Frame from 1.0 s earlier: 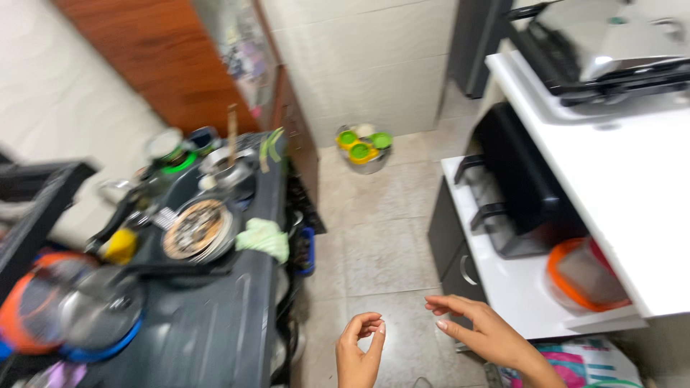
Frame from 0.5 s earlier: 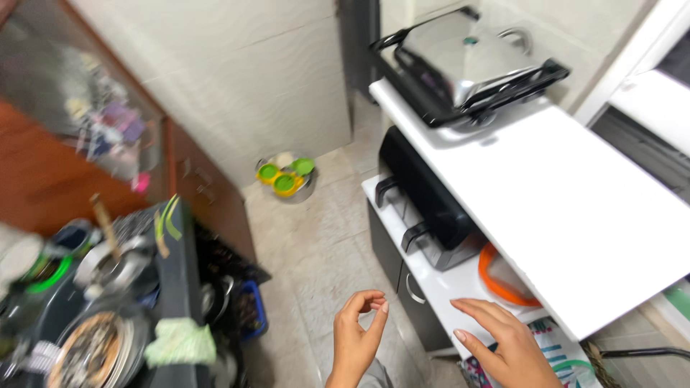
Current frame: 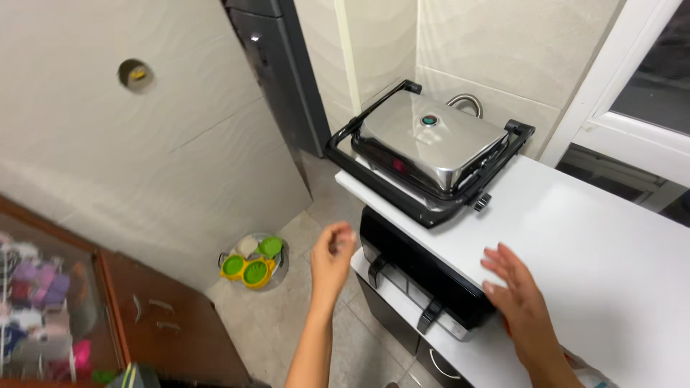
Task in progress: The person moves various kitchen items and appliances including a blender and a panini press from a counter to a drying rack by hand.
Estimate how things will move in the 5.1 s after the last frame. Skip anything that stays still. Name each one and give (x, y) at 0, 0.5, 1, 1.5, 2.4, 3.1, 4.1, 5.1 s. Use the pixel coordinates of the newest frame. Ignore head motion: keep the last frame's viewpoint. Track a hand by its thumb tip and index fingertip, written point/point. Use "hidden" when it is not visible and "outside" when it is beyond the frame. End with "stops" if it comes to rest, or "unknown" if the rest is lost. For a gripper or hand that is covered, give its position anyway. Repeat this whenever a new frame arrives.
silver and black panini press: (427, 142) (422, 142) (421, 146) (390, 180) (346, 250) (335, 385) outside outside
left hand: (353, 235)/(349, 226) (340, 119)/(353, 120) (345, 144)/(356, 121) (308, 185)/(323, 167) (268, 307)/(270, 272) outside outside outside
right hand: (486, 286)/(497, 247) (470, 189)/(468, 183) (464, 200)/(470, 187) (438, 242)/(448, 220) (426, 292)/(416, 255) (436, 380)/(412, 347) outside outside

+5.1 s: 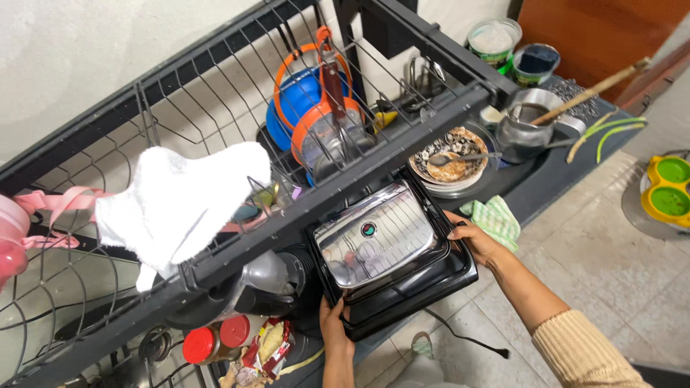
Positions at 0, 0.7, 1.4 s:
left hand: (342, 299)/(333, 285) (343, 291)/(331, 286) (368, 306)/(355, 294)
right hand: (450, 238)/(428, 215) (456, 213)/(447, 203) (508, 253)/(498, 244)

